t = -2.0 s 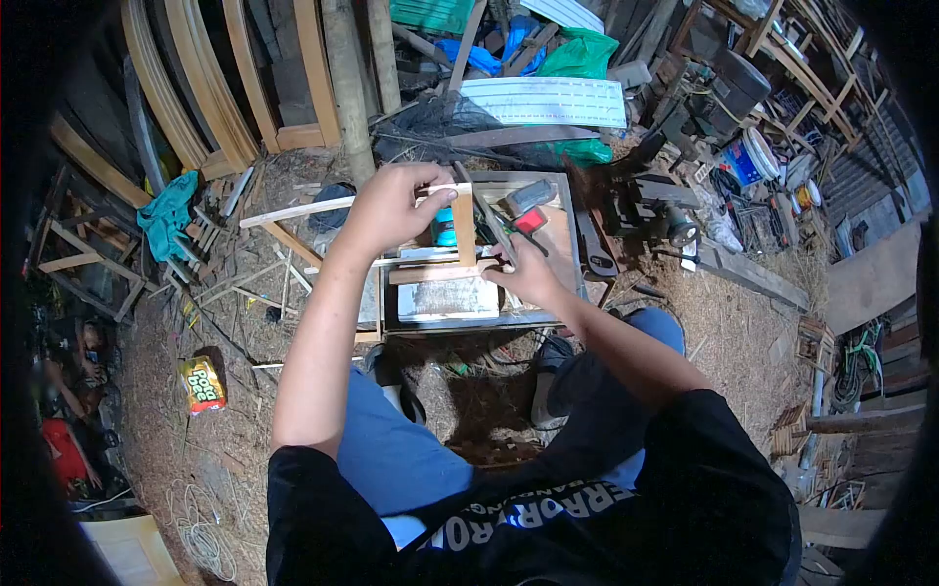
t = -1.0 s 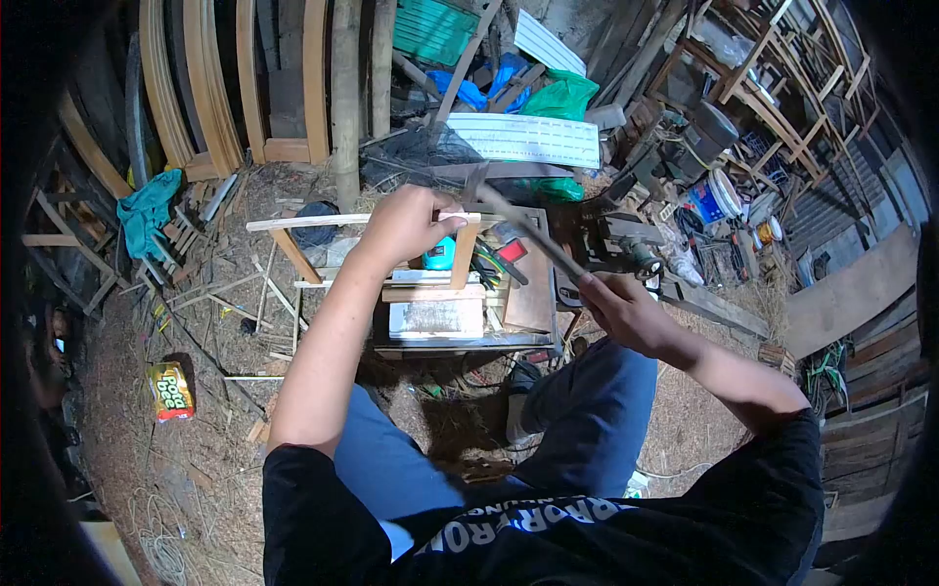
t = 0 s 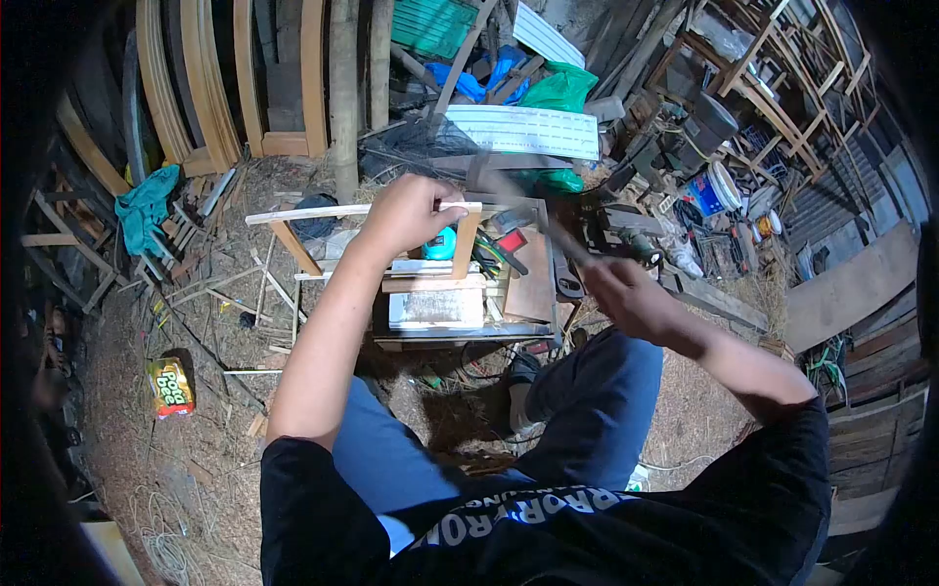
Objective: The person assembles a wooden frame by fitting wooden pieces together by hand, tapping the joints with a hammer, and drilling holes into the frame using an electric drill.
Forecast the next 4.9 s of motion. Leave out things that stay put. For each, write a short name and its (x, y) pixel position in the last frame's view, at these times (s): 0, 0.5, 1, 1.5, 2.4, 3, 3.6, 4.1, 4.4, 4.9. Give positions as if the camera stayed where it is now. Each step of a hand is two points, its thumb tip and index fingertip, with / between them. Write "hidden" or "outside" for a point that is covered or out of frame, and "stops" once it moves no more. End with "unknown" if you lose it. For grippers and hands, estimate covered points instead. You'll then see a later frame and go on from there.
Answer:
small rectangular wooden frame: (357, 239) (358, 238) (369, 239) (442, 201) (415, 166) (492, 215) (612, 264) (620, 261) (616, 252) (613, 265)
hammer with wooden handle: (531, 212) (534, 228) (533, 192) (504, 206) (515, 243) stops
left hand: (463, 213)/(458, 201) (461, 217)/(454, 206) (466, 208)/(468, 196) (427, 198)/(432, 184) (387, 259)/(378, 240) (453, 245)/(460, 228) (536, 154)/(536, 154) (546, 177)/(545, 181) (553, 165)/(553, 173) (557, 159)/(558, 166)
right hand: (582, 265)/(593, 301) (591, 260)/(587, 291) (554, 227)/(560, 248) (538, 220)/(542, 207) (554, 203)/(544, 186) (566, 221)/(565, 205) (693, 237)/(688, 217) (685, 230)/(683, 222) (679, 224)/(674, 213) (674, 242)/(684, 211)

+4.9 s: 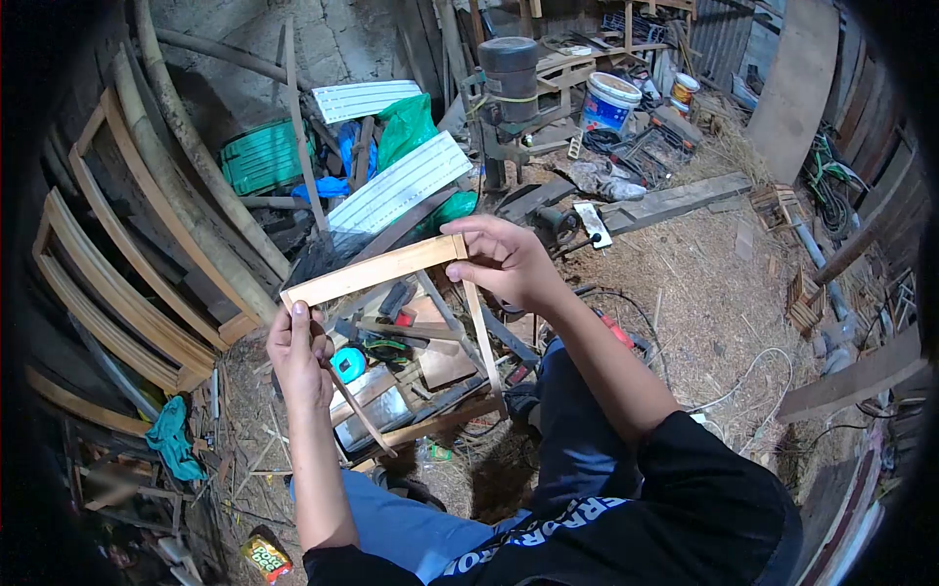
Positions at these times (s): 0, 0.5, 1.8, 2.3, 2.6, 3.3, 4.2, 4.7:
small rectangular wooden frame: (399, 349) (404, 345) (405, 346) (394, 346) (381, 356) (345, 373) (288, 389) (268, 429)
left hand: (294, 303)/(308, 301) (304, 299)/(314, 299) (307, 302)/(310, 294) (305, 308)/(289, 283) (291, 319)/(291, 294) (283, 323)/(281, 314) (287, 355)/(285, 348) (286, 370)/(282, 364)
right hand: (454, 274)/(443, 232) (460, 264)/(455, 232) (466, 259)/(459, 238) (459, 263)/(455, 245) (454, 274)/(451, 259) (432, 305)/(432, 292) (390, 358)/(394, 341) (374, 363)/(365, 353)

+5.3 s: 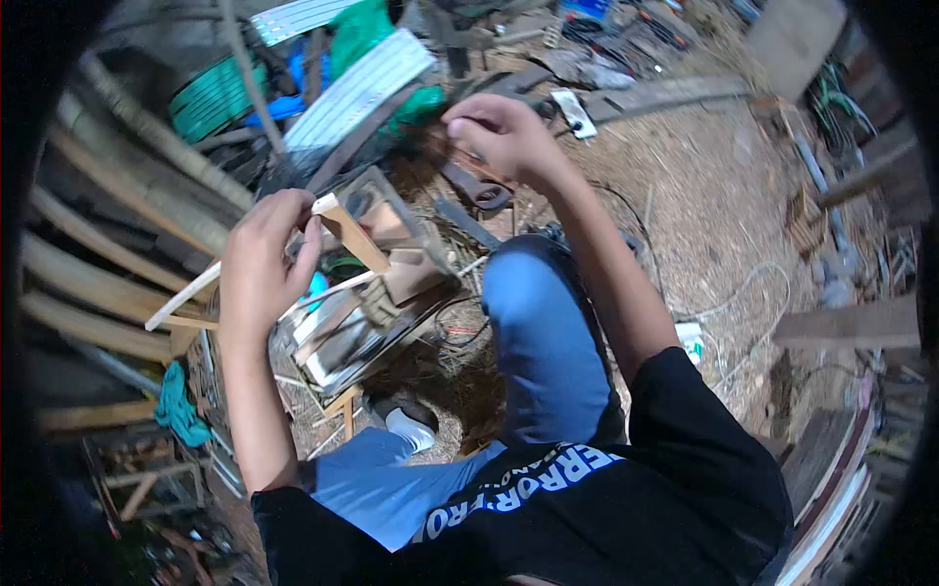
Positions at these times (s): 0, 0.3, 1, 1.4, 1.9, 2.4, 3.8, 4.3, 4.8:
small rectangular wooden frame: (279, 274) (452, 145) (543, 136) (498, 91) (190, 288) (222, 406) (219, 398) (231, 414) (229, 415)
red corded electric drill: (599, 232) (599, 232) (601, 237) (603, 206) (577, 126) (321, 153) (169, 291) (162, 306) (171, 314)
left hand: (312, 222)/(306, 208) (479, 132)/(484, 118) (579, 170)/(585, 162) (536, 99)/(540, 90) (243, 224)/(232, 214) (240, 346)/(234, 340) (238, 340)/(235, 336) (243, 353)/(240, 347) (247, 356)/(246, 352)
right hand: (454, 131)/(450, 123) (607, 187)/(603, 194) (599, 246)/(600, 247) (588, 204)/(593, 205) (594, 169)/(590, 139) (335, 148)/(353, 138) (133, 315)/(181, 269) (129, 320)/(174, 289) (138, 339)/(177, 282)

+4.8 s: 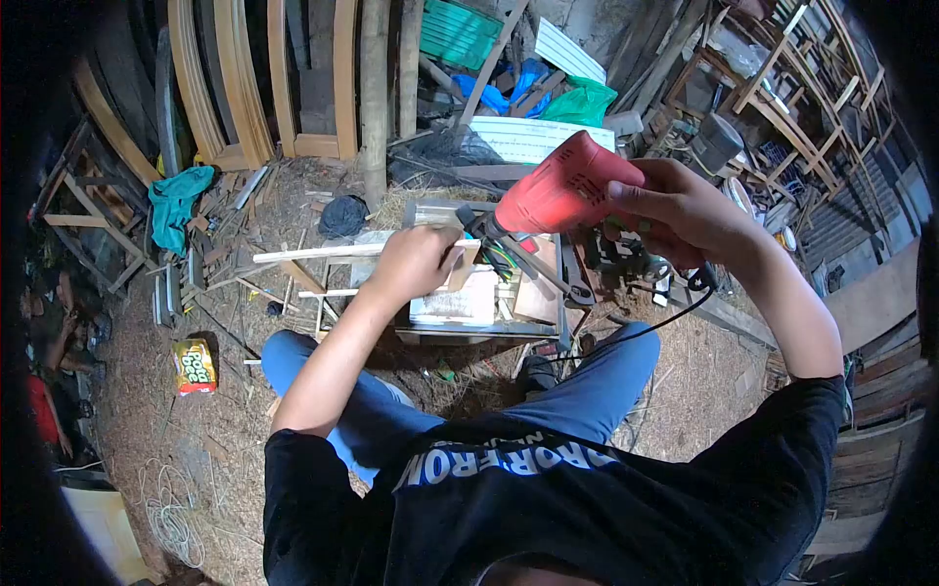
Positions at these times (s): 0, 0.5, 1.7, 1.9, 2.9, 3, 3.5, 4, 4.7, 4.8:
small rectangular wooden frame: (367, 268) (370, 254) (385, 242) (389, 257) (397, 242) stops
red corded electric drill: (569, 190) (580, 180) (595, 191) (596, 192) (597, 227) (598, 226) (592, 194) (568, 161) stops
short flat wooden strip: (452, 280) (452, 280) (452, 280) (451, 323) (495, 383) stops
left hand: (459, 249)/(454, 245) (460, 239)/(456, 233) (471, 224)/(465, 220) (473, 227)/(469, 223) (483, 231)/(477, 227) stops
right hand: (606, 191)/(603, 190) (618, 181)/(613, 179) (630, 194)/(624, 202) (632, 192)/(626, 203) (620, 233)/(615, 241) (622, 228)/(618, 243) (620, 196)/(615, 202) (598, 154)/(606, 186) (593, 147)/(601, 183) (591, 148)/(601, 184)

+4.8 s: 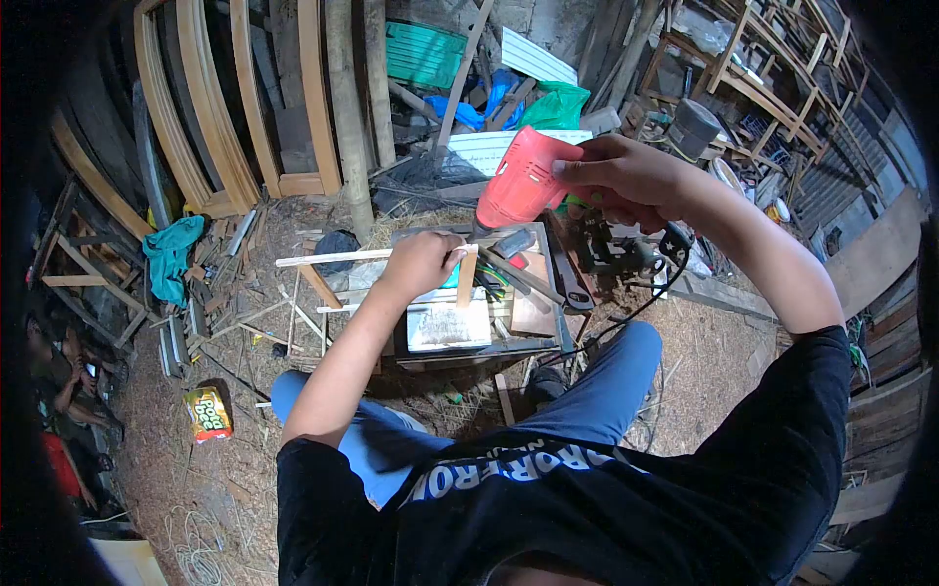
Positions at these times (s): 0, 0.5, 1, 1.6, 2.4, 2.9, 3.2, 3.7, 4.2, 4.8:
red corded electric drill: (527, 179) (527, 178) (511, 168) (502, 159) stops
right hand: (553, 166)/(570, 200) (554, 169)/(565, 187) (549, 185)/(552, 190) (542, 178)/(544, 174) stops

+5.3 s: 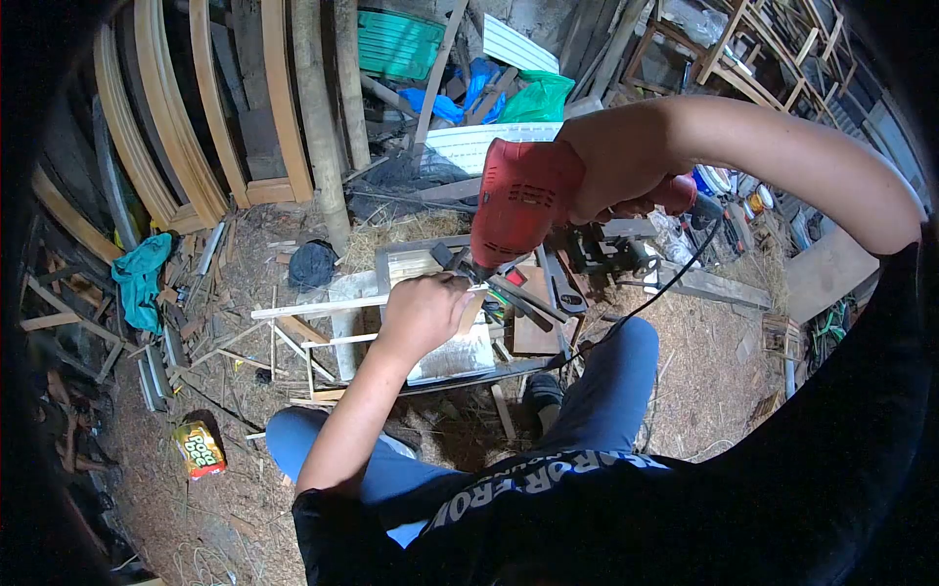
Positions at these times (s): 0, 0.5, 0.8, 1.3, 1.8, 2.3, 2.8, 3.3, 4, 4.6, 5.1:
small rectangular wooden frame: (370, 316) (369, 316) (370, 317) (369, 316) (369, 317) (369, 318) (379, 319) (610, 301) (691, 300) (659, 282) (630, 271)
red corded electric drill: (524, 198) (523, 199) (525, 200) (523, 202) (523, 205) (522, 206) (651, 142) (736, 308) (683, 371) (687, 348) (674, 329)
left hand: (471, 296)/(456, 297) (469, 295)/(458, 294) (468, 296)/(459, 294) (467, 297)/(460, 293) (469, 297)/(459, 295) (467, 296)/(458, 294) (470, 298)/(466, 287) (648, 280)/(664, 266) (706, 318)/(716, 315) (661, 281)/(664, 278) (631, 269)/(636, 265)
right hand: (586, 221)/(586, 214) (582, 222)/(589, 217) (582, 222)/(592, 216) (584, 218)/(582, 216) (583, 224)/(589, 220) (577, 229)/(591, 220) (693, 190)/(674, 175) (708, 316)/(701, 306) (635, 380)/(632, 379) (636, 374)/(641, 373) (581, 328)/(583, 326)

